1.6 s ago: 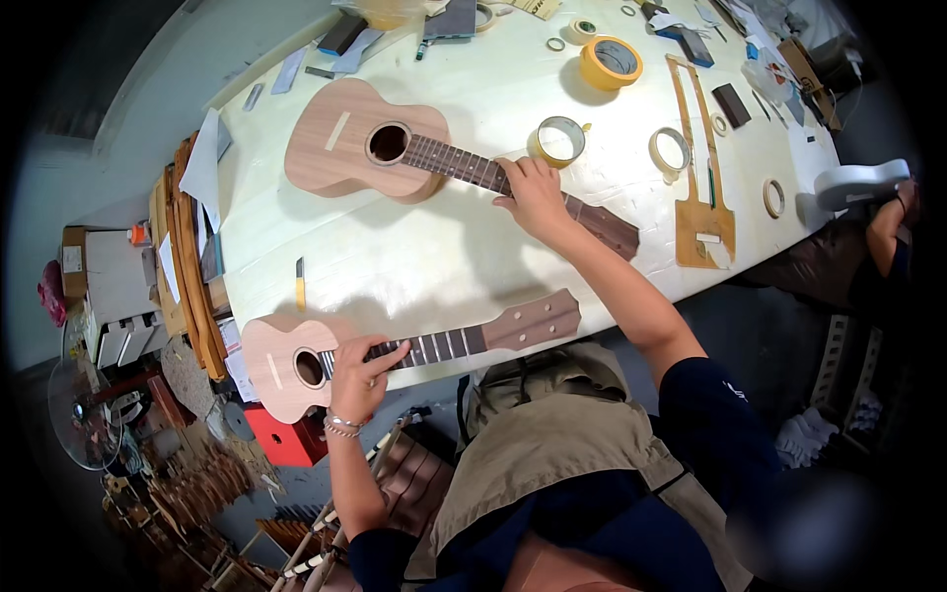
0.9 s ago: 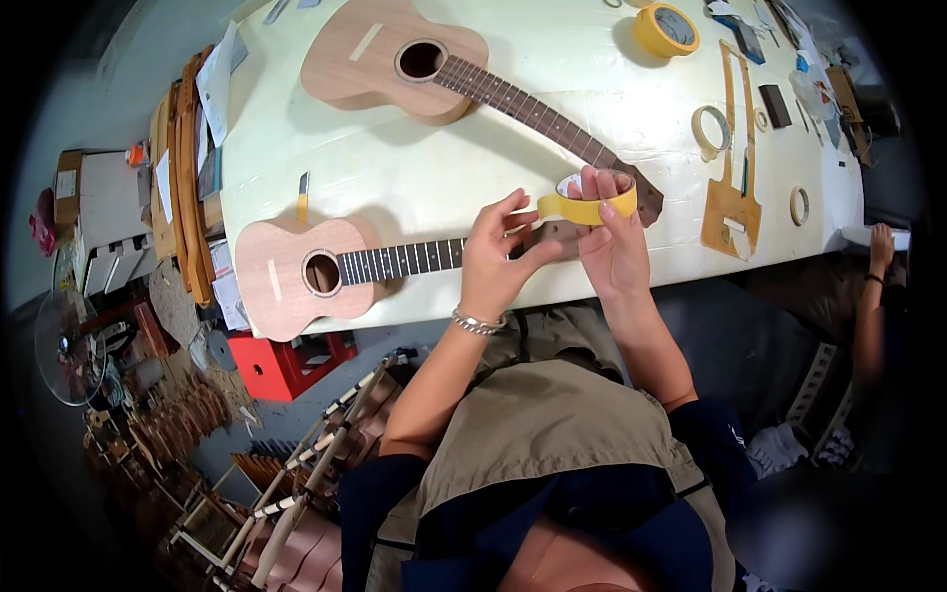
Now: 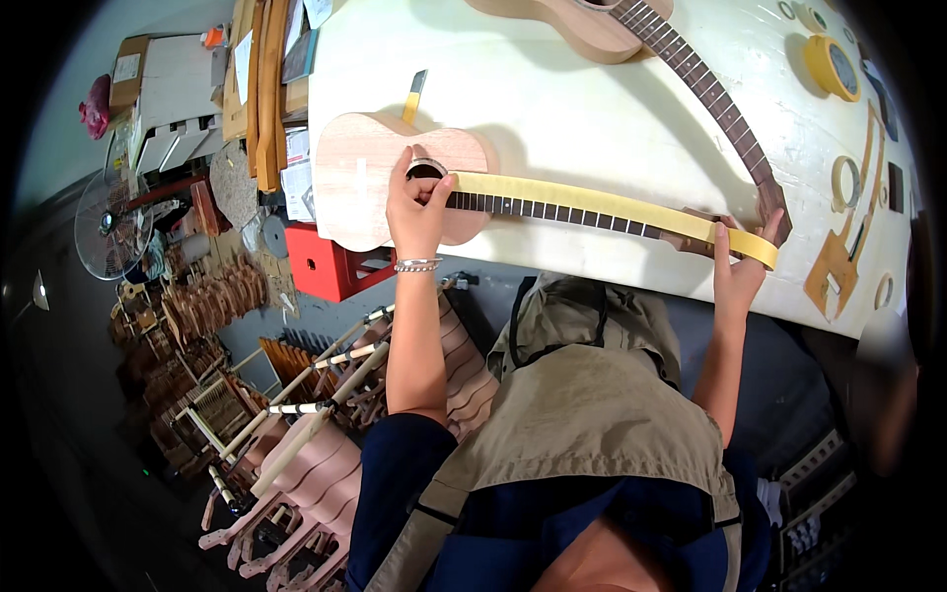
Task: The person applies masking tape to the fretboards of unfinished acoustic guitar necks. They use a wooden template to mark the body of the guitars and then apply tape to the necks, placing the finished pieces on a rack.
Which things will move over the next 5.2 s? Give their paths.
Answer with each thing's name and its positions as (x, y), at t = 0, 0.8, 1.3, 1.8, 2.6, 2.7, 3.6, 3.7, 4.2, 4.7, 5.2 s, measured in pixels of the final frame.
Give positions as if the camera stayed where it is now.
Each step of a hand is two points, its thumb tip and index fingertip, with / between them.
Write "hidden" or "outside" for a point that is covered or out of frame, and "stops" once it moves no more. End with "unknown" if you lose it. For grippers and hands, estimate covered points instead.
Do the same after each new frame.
thin yellow masking tape roll: (744, 244) (736, 252) (726, 248) (724, 243) (723, 276) (725, 252) (793, 285) (796, 286) (789, 279) (783, 264) (775, 261)
yellow-handled blade: (414, 96) (414, 96) (413, 84) (583, 177) (640, 223) (637, 225) (606, 243) stops
left hand: (449, 178)/(416, 154) (514, 222)/(483, 171) (416, 102)/(389, 87) (571, 184)/(545, 139) (629, 239)/(632, 201) (613, 248)/(620, 218) (442, 192)/(440, 183) (451, 188)/(448, 179) (452, 187)/(437, 171) (488, 233)/(444, 174) (654, 282)/(677, 255)
right hand: (721, 227)/(779, 211) (708, 230)/(763, 213) (696, 221)/(729, 200) (690, 215)/(717, 192) (675, 263)/(677, 245) (688, 251)/(724, 223) (771, 247)/(812, 228) (777, 249)/(820, 234) (770, 245)/(813, 230) (756, 233)/(809, 220) (753, 225)/(798, 213)

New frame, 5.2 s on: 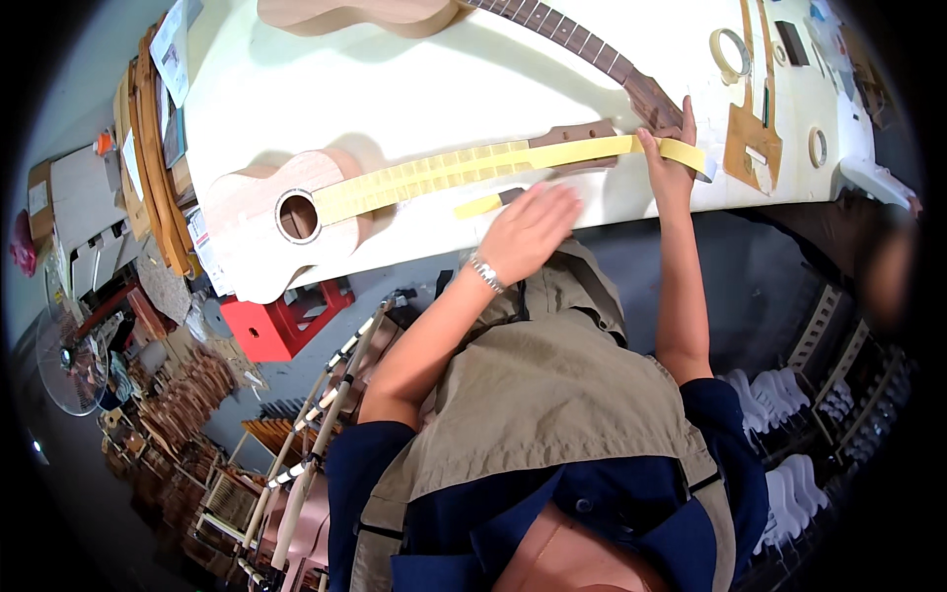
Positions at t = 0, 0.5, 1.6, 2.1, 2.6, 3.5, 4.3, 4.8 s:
pale ukulele with dark fretboard: (358, 195) (358, 195) (358, 195) (358, 195) (369, 185) (370, 95) (370, 189) (371, 188)
tan ukulele with brown fretboard: (488, 3) (488, 3) (488, 3) (488, 3) (488, 3) outside outside outside
thin yellow masking tape roll: (681, 155) (680, 159) (702, 220) (714, 203) outside outside stops
yellow-handled blade: (487, 203) (517, 186) hidden hidden (481, 211) stops
left hand: (557, 224)/(568, 187) (518, 184)/(496, 157) (532, 195)/(528, 156) (507, 164)/(489, 101) (450, 185)/(393, 128) (460, 97)/(514, 70) (465, 201)/(484, 145) (568, 111)/(564, 59)
right hand: (642, 129)/(687, 99) (638, 132)/(678, 101) (744, 201)/(715, 165) (727, 190)/(710, 191) outside outside outside (685, 1)/outside

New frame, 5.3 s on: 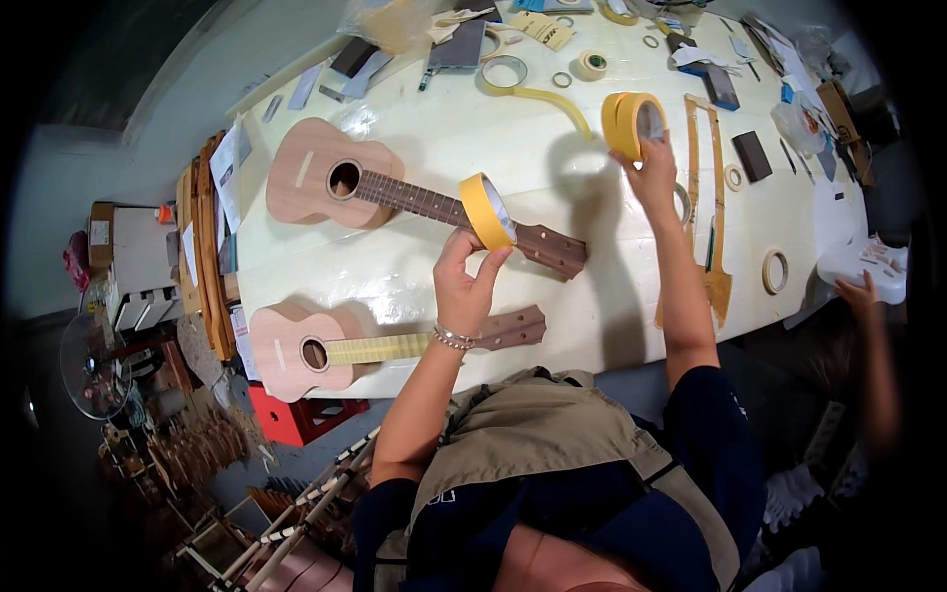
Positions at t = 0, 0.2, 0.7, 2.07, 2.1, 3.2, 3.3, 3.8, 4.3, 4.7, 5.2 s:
yellow-handled blade: (440, 370) (440, 370) (440, 370) (440, 370) (440, 370) hidden hidden hidden hidden (501, 244) (507, 242)
yellow masking tape roll: (487, 212) (475, 226) (452, 276) (604, 285) (610, 287) (586, 254) (585, 253) (584, 249) (585, 254) (587, 248) (556, 267)
left hand: (509, 248)/(497, 246) (484, 263)/(475, 260) (408, 271)/(414, 260) (385, 215)/(383, 216) (367, 202)/(365, 204) (380, 207)/(369, 170) (385, 209)/(371, 169) (506, 333)/(517, 301) (441, 389)/(439, 383) (500, 254)/(496, 215) (506, 249)/(509, 217)
right hand: (613, 152)/(624, 142) (623, 150)/(632, 125) (472, 311)/(477, 290) (634, 304)/(635, 270) (657, 310)/(657, 275) (563, 248)/(625, 240) (561, 246)/(621, 242) (556, 239)/(597, 224) (555, 238)/(581, 222) (555, 237)/(563, 236) (516, 259)/(518, 240)

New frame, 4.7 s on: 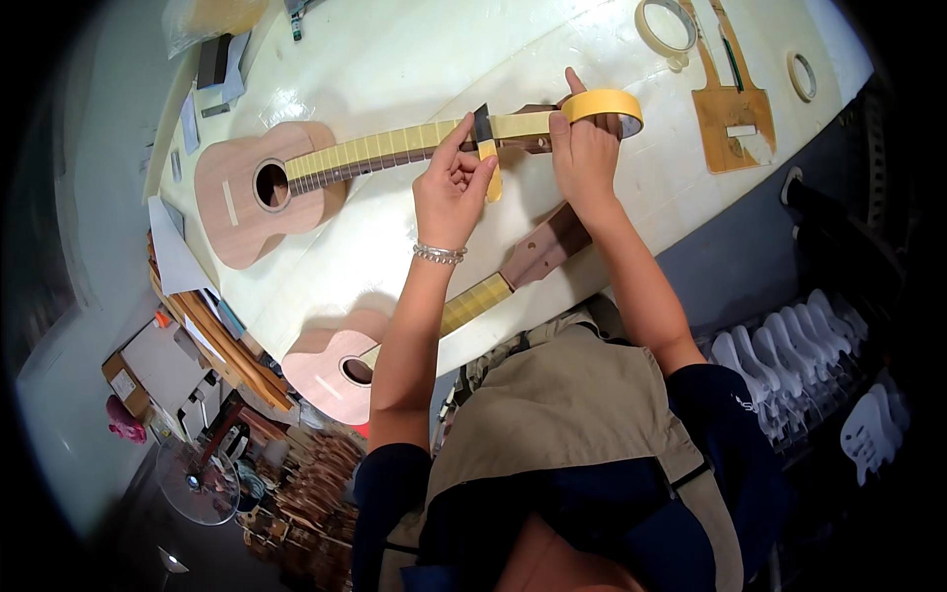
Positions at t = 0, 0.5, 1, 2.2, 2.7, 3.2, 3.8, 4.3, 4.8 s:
pale ukulele with dark fretboard: (442, 318) (442, 318) (442, 318) (442, 318) (442, 318) (442, 318) (442, 318) (442, 318) (405, 340)
tan ukulele with brown fretboard: (337, 163) (338, 161) (338, 161) (338, 161) (343, 160) (336, 162) (338, 160) (335, 160) (320, 171)
yellow-handled blade: (487, 151) (493, 144) (463, 194) (444, 201) (444, 201) (444, 201) (492, 150) (492, 155) (474, 184)
yellow masking tape roll: (602, 112) (581, 169) (565, 153) (618, 128) (617, 127) (612, 128) (608, 132) (499, 58) (529, 54)
left hand: (492, 164)/(463, 120) (496, 154)/(479, 114) (506, 189)/(485, 170) (295, 176)/(257, 160) (349, 201)/(293, 164) (531, 212)/(532, 166) (496, 152)/(475, 118) (488, 176)/(478, 140) (396, 175)/(397, 137)
right hand: (549, 112)/(557, 106) (516, 162)/(507, 139) (526, 175)/(548, 130) (579, 118)/(644, 74) (572, 116)/(648, 79) (563, 118)/(621, 79) (556, 120)/(603, 78) (501, 113)/(490, 84) (445, 309)/(436, 306)

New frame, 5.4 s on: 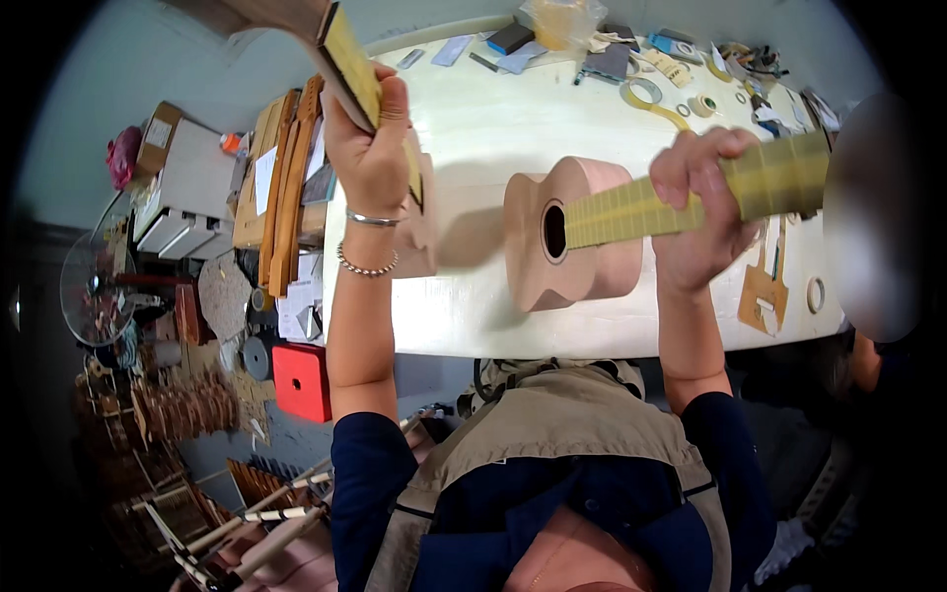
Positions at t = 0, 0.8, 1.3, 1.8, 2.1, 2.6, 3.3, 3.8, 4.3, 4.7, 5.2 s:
pale ukulele with dark fretboard: (629, 212) (505, 270) (414, 558) outside outside outside outside outside hidden hidden hidden
tan ukulele with brown fretboard: (397, 170) (463, 312) outside outside outside outside outside outside hidden hidden hidden
pale ukulele with black fretboard: hidden hidden outside outside outside outside outside outside (412, 585) (476, 389) (489, 241)
pinkish ukulele with brown fretboard: hidden hidden outside outside outside outside outside outside (472, 579) (736, 346) (657, 246)
left hand: (393, 79)/(389, 77) (421, 247)/(393, 206) outside outside outside outside outside outside outside/(336, 590) (385, 260)/(417, 233) (505, 169)/(491, 145)
right hand: (704, 161)/(720, 140) (423, 257)/(391, 209) outside outside outside outside outside outside (462, 586)/(439, 565) (711, 244)/(688, 252) (640, 189)/(631, 210)

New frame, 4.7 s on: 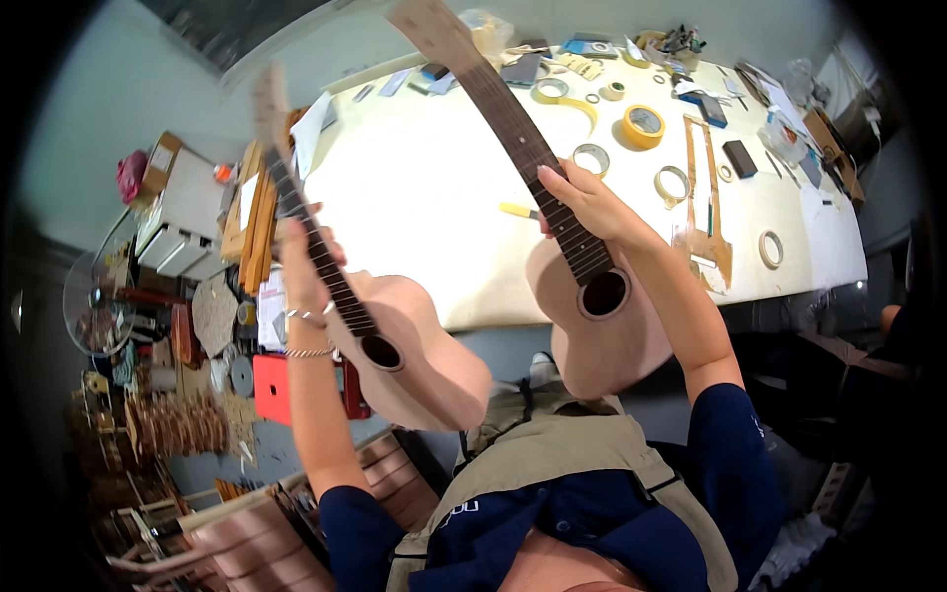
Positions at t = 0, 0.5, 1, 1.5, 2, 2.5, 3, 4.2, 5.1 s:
yellow-handled blade: (519, 210) (519, 210) (492, 202) stops
pale ukulele with black fretboard: (355, 318) (405, 231) (397, 226) (397, 226) (397, 226) (397, 226) (397, 226) (416, 228) (415, 222)
pinkish ukulele with brown fretboard: (577, 244) (552, 213) (547, 202) stops
flat wooden guitar template: (704, 226) (704, 226) (704, 226) (701, 223) (567, 218) (555, 231) (555, 238) (399, 240) (391, 260)
green pencil: (710, 218) (710, 218) (709, 208) (713, 242) (587, 230) (593, 245) (591, 278) (460, 248) (429, 298)
left hand: (289, 218)/(319, 206) (425, 175)/(413, 157) (486, 220)/(473, 215) (504, 310)/(489, 296) (570, 337)/(522, 290) (579, 352)/(546, 303) (581, 350)/(548, 302) (425, 353)/(383, 313) (436, 368)/(416, 322)
right hand: (540, 166)/(537, 187) (543, 171)/(539, 193) (708, 225)/(717, 217) (696, 270)/(708, 249) (575, 272)/(581, 247) (584, 269)/(580, 253) (583, 287)/(582, 279) (461, 252)/(473, 257) (437, 312)/(434, 296)

